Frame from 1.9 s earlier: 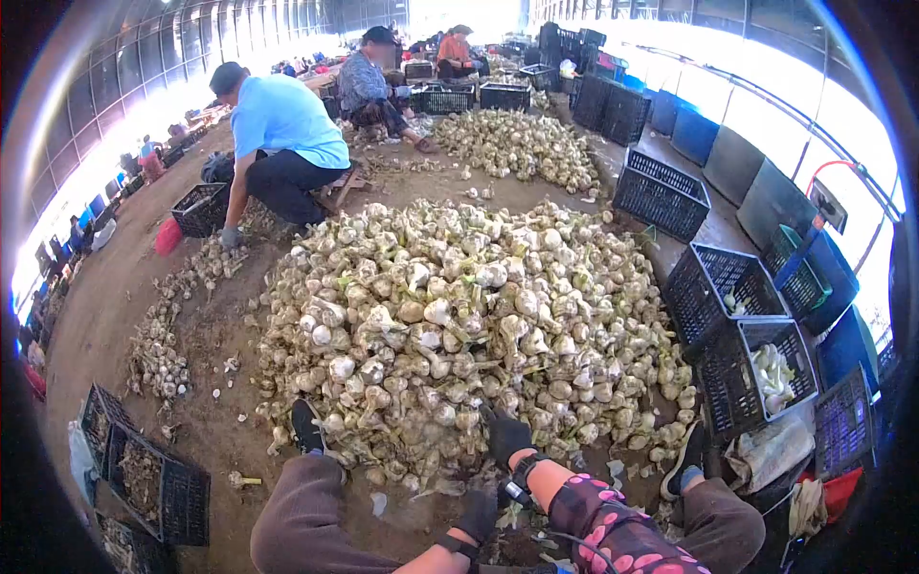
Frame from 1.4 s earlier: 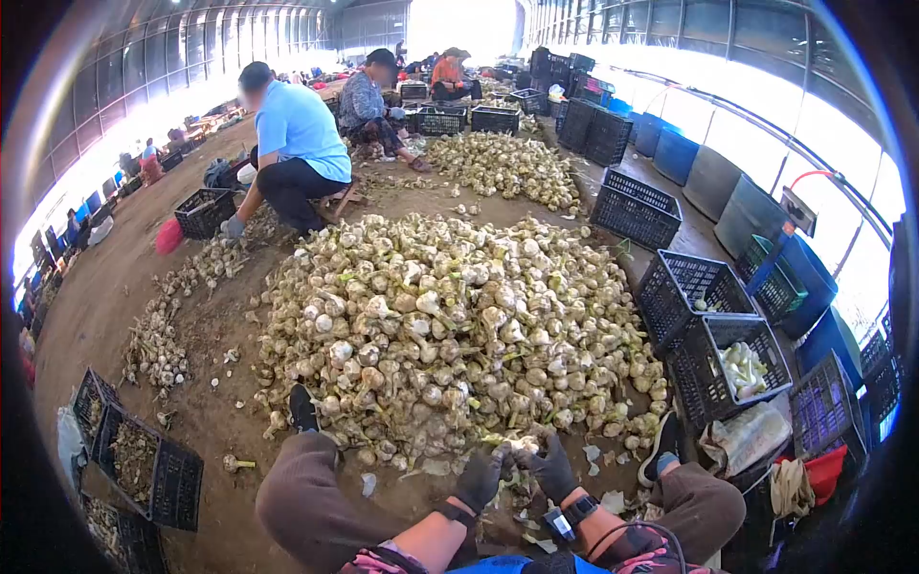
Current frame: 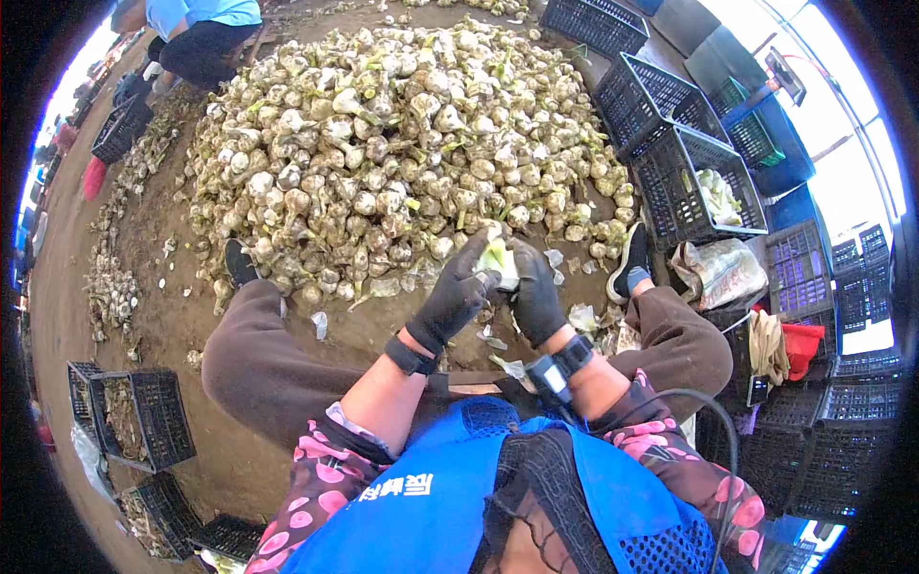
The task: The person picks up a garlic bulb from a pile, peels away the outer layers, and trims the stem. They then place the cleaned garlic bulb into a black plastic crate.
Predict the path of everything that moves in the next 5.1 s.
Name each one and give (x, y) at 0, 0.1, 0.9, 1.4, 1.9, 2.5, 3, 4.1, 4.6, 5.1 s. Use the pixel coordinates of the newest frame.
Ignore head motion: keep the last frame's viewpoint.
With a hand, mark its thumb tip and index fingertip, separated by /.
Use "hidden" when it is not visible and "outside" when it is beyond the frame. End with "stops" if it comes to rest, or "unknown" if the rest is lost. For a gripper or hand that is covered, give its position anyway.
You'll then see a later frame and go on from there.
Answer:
garlic bulb with stem: (498, 264) (501, 269) (498, 321) (508, 278) (504, 277) (538, 302) (507, 285) (536, 316) (536, 304) hidden
left hand: (493, 277)/(495, 229) (494, 283)/(502, 242) (481, 304)/(469, 299) (515, 293)/(512, 262) (514, 293)/(502, 261) (539, 320)/(550, 278) (519, 304)/(521, 282) (546, 352)/(552, 331) (537, 346)/(533, 322) (539, 345)/(552, 336)
right hand: (521, 245)/(502, 243) (519, 247)/(503, 246) (505, 307)/(495, 312) (515, 275)/(513, 256) (521, 280)/(531, 274) (537, 267)/(548, 263) (525, 281)/(532, 278) (551, 266)/(562, 255) (527, 309)/(526, 296) (483, 264)/(484, 243)

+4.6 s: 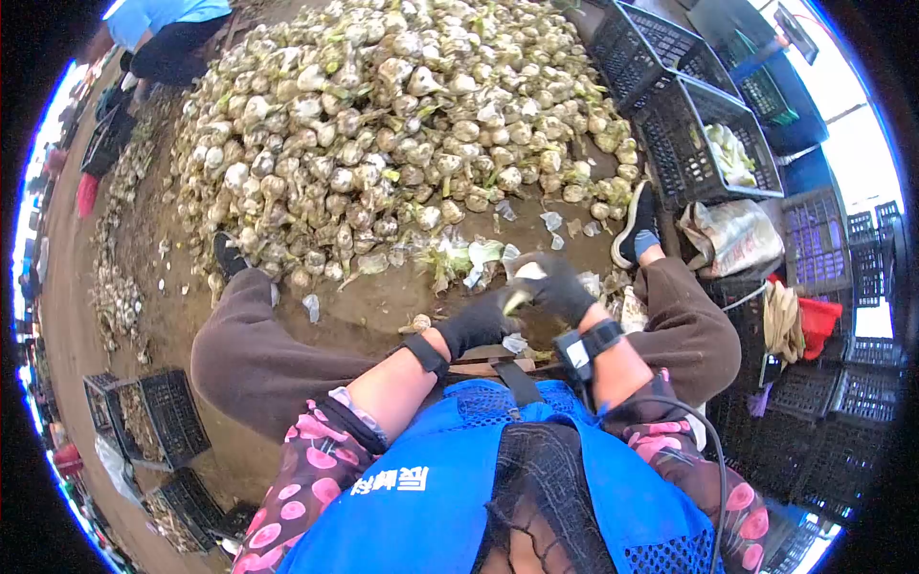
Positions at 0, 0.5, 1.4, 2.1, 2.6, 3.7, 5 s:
left hand: (526, 325)/(523, 298) (523, 330)/(539, 317) (488, 285)/(491, 272) (487, 275)/(486, 263) (483, 275)/(481, 266) (487, 273)/(479, 262) (455, 235)/(460, 217)
right hand: (515, 284)/(515, 269) (467, 236)/(468, 212) (605, 190)/(621, 191) (600, 184)/(616, 173) (593, 208)/(603, 206) (621, 138)/(645, 132) (478, 272)/(487, 220)

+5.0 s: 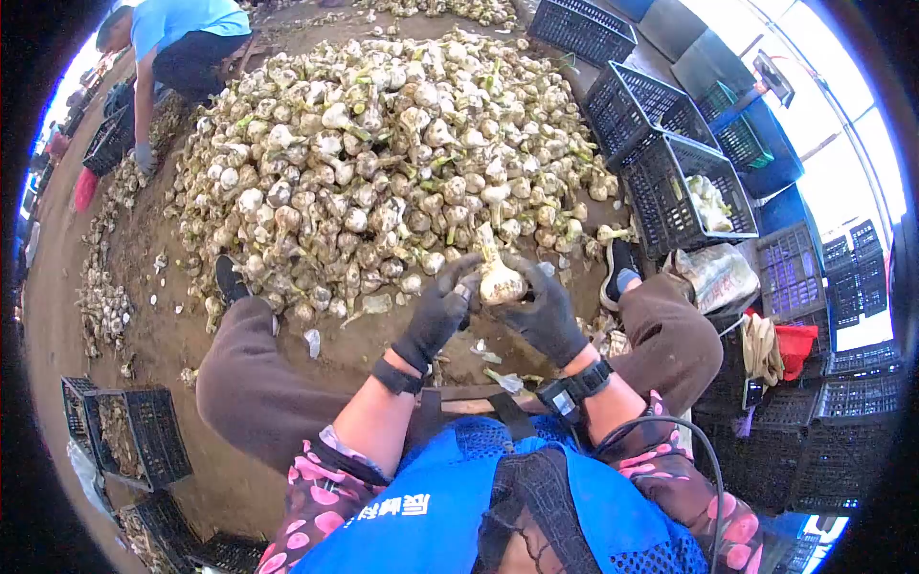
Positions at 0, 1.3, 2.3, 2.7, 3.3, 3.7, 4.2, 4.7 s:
large garlic bulb with stem: (500, 280) (524, 295) (517, 287) (515, 286) (531, 310) (528, 296) (507, 298) (513, 316)
left hand: (477, 276)/(478, 261) (501, 299)/(511, 268) (505, 305)/(516, 291) (501, 291)/(505, 265) (494, 306)/(507, 299) (509, 330)/(503, 308) (506, 326)/(495, 280) (506, 343)/(521, 311)
right hand: (497, 309)/(506, 263) (557, 292)/(536, 263) (510, 312)/(537, 266) (512, 310)/(540, 263) (541, 296)/(523, 294) (547, 290)/(534, 277) (523, 305)/(535, 305) (563, 282)/(556, 277)

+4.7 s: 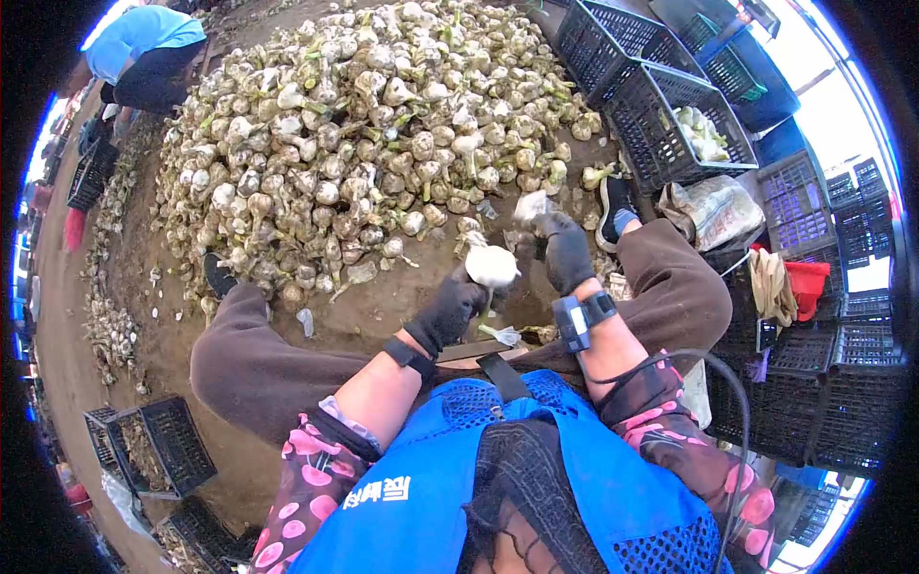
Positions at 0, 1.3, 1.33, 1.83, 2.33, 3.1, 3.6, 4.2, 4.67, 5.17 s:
large garlic bulb with stem: (491, 267) (486, 265) (490, 266) (494, 278) (494, 273) (480, 263) (631, 180) hidden hidden hidden
small garlic bulb with stem: hidden hidden hidden hidden hidden hidden hidden hidden (491, 233) (499, 251)
left hand: (485, 297)/(499, 261) (489, 295)/(501, 281) (491, 295)/(504, 281) (487, 286)/(499, 262) (490, 280)/(490, 252) (471, 272)/(478, 259) (487, 291)/(492, 276) (451, 266)/(451, 255) (478, 239)/(483, 234) (487, 248)/(492, 235)
right hand: (540, 224)/(533, 219) (519, 249)/(525, 245) (525, 239)/(530, 236) (510, 261)/(507, 256) (522, 264)/(516, 259) (528, 245)/(530, 239) (619, 178)/(609, 184) (579, 227)/(586, 215) (501, 250)/(481, 225) (490, 272)/(505, 225)

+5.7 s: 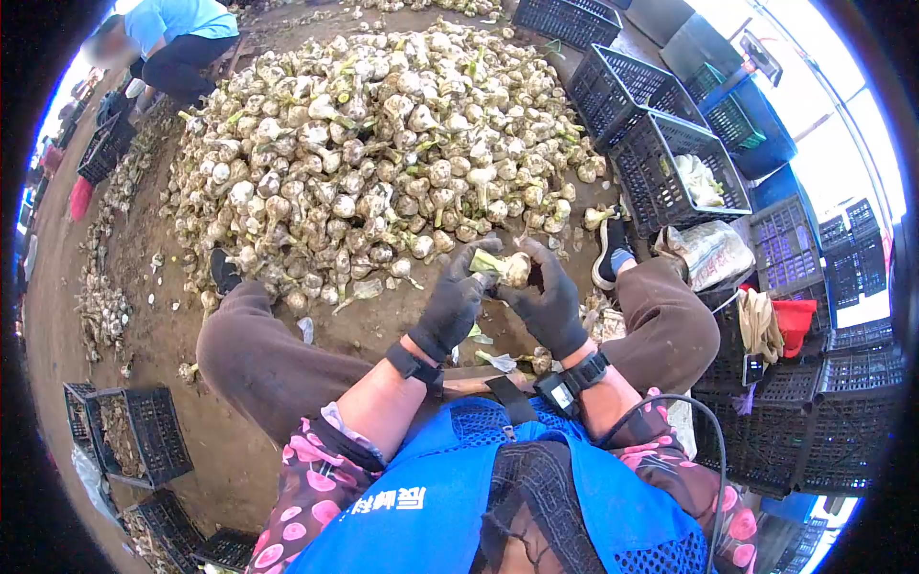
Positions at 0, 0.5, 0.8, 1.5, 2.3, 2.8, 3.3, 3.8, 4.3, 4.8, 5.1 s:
small garlic bulb with stem: (510, 268) (513, 284) (512, 279) (497, 285) (501, 288) (518, 291) (651, 125) hidden hidden hidden hidden
left hand: (493, 275)/(500, 250) (477, 281)/(501, 275) (476, 318)/(473, 292) (497, 304)/(495, 269) (500, 308)/(500, 274) (510, 311)/(521, 267) (499, 305)/(497, 275) (482, 275)/(479, 263) (486, 301)/(482, 285) (361, 225)/(358, 213) (339, 225)/(339, 208)
right hand: (504, 288)/(523, 247) (529, 264)/(507, 278) (531, 270)/(512, 272) (509, 290)/(519, 292) (516, 284)/(524, 285) (529, 272)/(527, 269) (644, 154)/(632, 153) (537, 367)/(542, 359) (522, 327)/(523, 323) (492, 329)/(498, 319) (485, 312)/(487, 294)

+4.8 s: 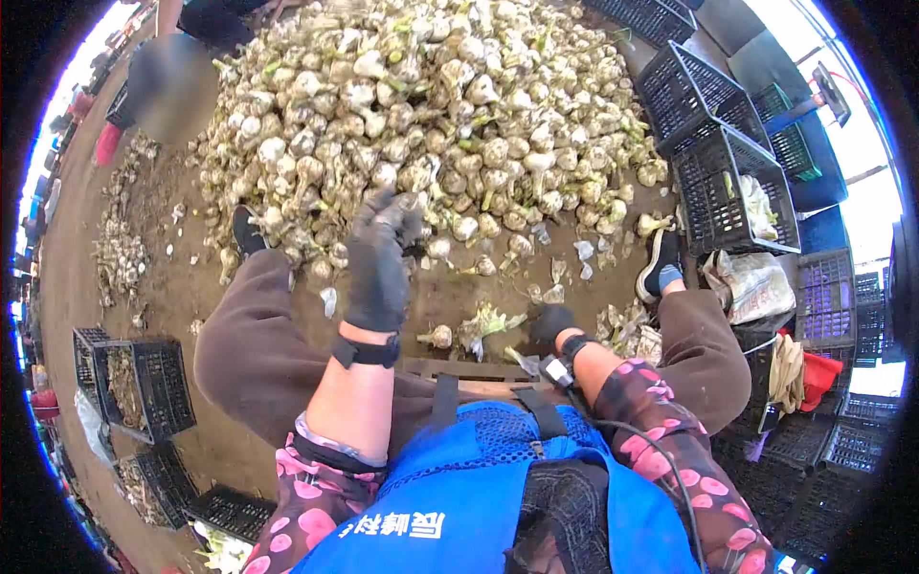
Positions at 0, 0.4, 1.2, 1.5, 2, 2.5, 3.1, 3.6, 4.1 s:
garlic bulb with stem: hidden hidden (525, 270) (554, 286) (561, 283) (565, 272) (555, 273) (567, 270) (561, 267)
left hand: (403, 209)/(401, 194) (376, 207)/(379, 186) (514, 254)/(523, 243) (535, 267)/(548, 260) (557, 273)/(556, 271) (550, 284)/(560, 251) (546, 288)/(566, 243) (520, 297)/(518, 274) (529, 292)/(536, 249)
right hand: (527, 330)/(534, 319) (523, 312)/(528, 292) (520, 294)/(547, 233) (550, 295)/(555, 258) (546, 303)/(570, 254) (551, 294)/(581, 249) (581, 266)/(564, 250) (593, 267)/(575, 256) (573, 269)/(569, 257)

